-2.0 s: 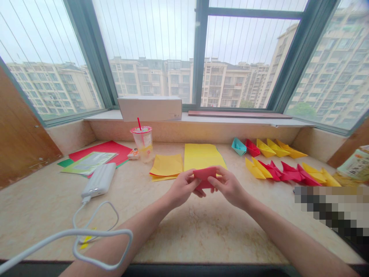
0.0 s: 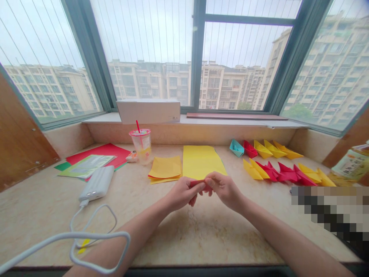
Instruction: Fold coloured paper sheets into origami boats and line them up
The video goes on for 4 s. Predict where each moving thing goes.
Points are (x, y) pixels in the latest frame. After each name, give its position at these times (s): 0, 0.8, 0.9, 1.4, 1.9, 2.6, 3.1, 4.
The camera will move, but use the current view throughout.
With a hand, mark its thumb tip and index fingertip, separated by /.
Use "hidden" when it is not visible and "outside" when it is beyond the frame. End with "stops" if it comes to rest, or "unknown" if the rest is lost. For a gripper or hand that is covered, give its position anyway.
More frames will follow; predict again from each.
red origami paper: (199, 185) (200, 174) (200, 173) (198, 179) (198, 177) (198, 177) (199, 178) (207, 188)
left hand: (206, 185)/(202, 198) (201, 181)/(201, 179) (198, 178)/(198, 173) (203, 181)/(202, 180) (197, 176)/(197, 176) (191, 177)/(188, 161) (190, 179)/(193, 170) (204, 181)/(207, 173)
right hand: (207, 183)/(205, 185) (211, 176)/(204, 171) (212, 175)/(207, 166) (207, 184)/(201, 169) (208, 179)/(209, 179) (212, 179)/(206, 164) (214, 179)/(206, 167) (212, 175)/(210, 171)

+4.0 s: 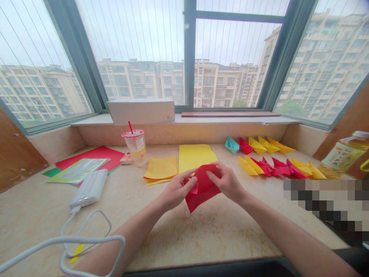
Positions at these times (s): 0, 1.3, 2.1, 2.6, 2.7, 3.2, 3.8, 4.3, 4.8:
red origami paper: (203, 186) (200, 186) (200, 199) (200, 196) (200, 196) (200, 194) (199, 193) (199, 195) (201, 201)
left hand: (199, 179)/(202, 171) (195, 181)/(198, 180) (205, 194)/(200, 195) (201, 184)/(198, 192) (200, 181)/(198, 190) (202, 184)/(196, 174) (199, 181)/(199, 188) (198, 184)/(200, 189) (203, 192)/(204, 194)
right hand: (208, 173)/(206, 169) (212, 178)/(208, 172) (208, 182)/(205, 180) (203, 180)/(201, 178) (204, 180)/(200, 178) (205, 182)/(195, 176) (209, 180)/(203, 176) (207, 184)/(201, 184) (204, 184)/(201, 173)

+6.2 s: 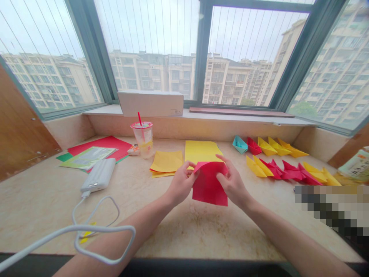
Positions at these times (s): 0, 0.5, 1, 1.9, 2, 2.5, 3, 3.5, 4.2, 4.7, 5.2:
red origami paper: (209, 183) (209, 185) (213, 181) (214, 188) (214, 189) (213, 192) (210, 184) (208, 184) (210, 191) stops
left hand: (202, 168)/(198, 171) (205, 171)/(206, 172) (201, 166)/(198, 171) (205, 170)/(204, 186) (208, 174)/(207, 187) (209, 178)/(206, 181) (205, 170)/(201, 176) (204, 170)/(202, 174) (207, 174)/(207, 173) (207, 174)/(206, 173) (207, 176)/(207, 176)
right hand: (216, 174)/(214, 157) (216, 178)/(204, 171) (223, 176)/(210, 171) (221, 181)/(211, 182) (220, 182)/(211, 183) (217, 171)/(211, 163) (216, 169)/(218, 168) (217, 174)/(208, 170) (214, 175)/(207, 173) (209, 180)/(211, 175) (211, 175)/(211, 177)

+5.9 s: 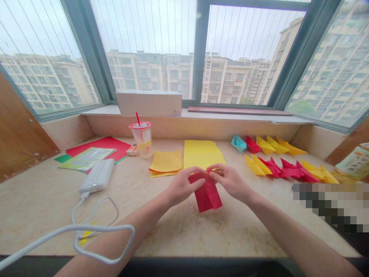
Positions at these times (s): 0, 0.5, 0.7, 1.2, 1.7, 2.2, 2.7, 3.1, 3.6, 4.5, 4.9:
red origami paper: (206, 191) (200, 178) (201, 179) (206, 184) (199, 174) (202, 178) (199, 179) (198, 178) (197, 182) (195, 181) (194, 183)
left hand: (205, 181)/(206, 174) (199, 167)/(195, 167) (201, 169)/(197, 168) (210, 184)/(209, 182) (203, 169)/(203, 171) (200, 169)/(205, 177) (196, 164)/(195, 178) (196, 165)/(196, 176) (199, 169)/(193, 182) (197, 167)/(188, 180) (198, 167)/(189, 180)
right hand: (208, 173)/(207, 170) (208, 192)/(202, 169) (212, 179)/(203, 174) (208, 175)/(209, 169) (209, 177)/(203, 168) (214, 178)/(202, 173) (210, 175)/(205, 171) (211, 181)/(202, 184) (207, 182)/(201, 180) (204, 182)/(203, 183) (205, 184)/(200, 185)

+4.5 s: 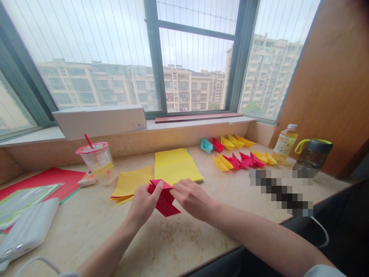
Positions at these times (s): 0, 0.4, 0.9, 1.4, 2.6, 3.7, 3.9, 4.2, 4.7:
red origami paper: (164, 198) (163, 201) (166, 198) (163, 194) (172, 185) (175, 174) (174, 173) (171, 175) (167, 177)
left hand: (164, 182)/(157, 199) (165, 182)/(157, 199) (167, 183)/(161, 198) (158, 177)/(160, 187) (169, 185)/(168, 175) (170, 193)/(176, 178) (173, 190)/(177, 181) (171, 186)/(171, 180) (165, 182)/(162, 178)
right hand: (174, 196)/(174, 198) (176, 198)/(171, 200) (175, 195)/(173, 198) (177, 190)/(175, 196) (182, 178)/(184, 179) (184, 177)/(187, 179) (182, 179)/(185, 181) (181, 180)/(181, 180) (177, 190)/(174, 188)

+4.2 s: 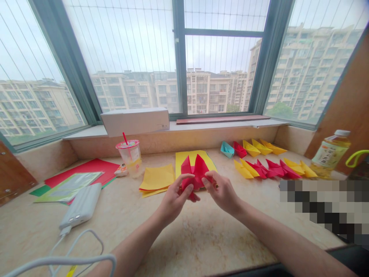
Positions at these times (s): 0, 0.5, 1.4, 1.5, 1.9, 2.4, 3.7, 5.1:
red origami paper: (194, 174) (190, 175) (188, 178) (188, 179) (190, 185) (190, 180) (196, 190) (199, 182)
left hand: (195, 185)/(194, 179) (189, 180)/(186, 176) (192, 184)/(189, 180) (194, 187)/(190, 181) (192, 185)/(192, 181) (193, 187)/(193, 171) (198, 201)/(200, 178) (195, 193)/(197, 174)
right hand: (204, 180)/(204, 181) (200, 189)/(197, 187) (199, 192)/(198, 173) (199, 192)/(198, 172) (200, 190)/(191, 178) (198, 188)/(199, 167) (200, 193)/(196, 181) (199, 189)/(202, 162)

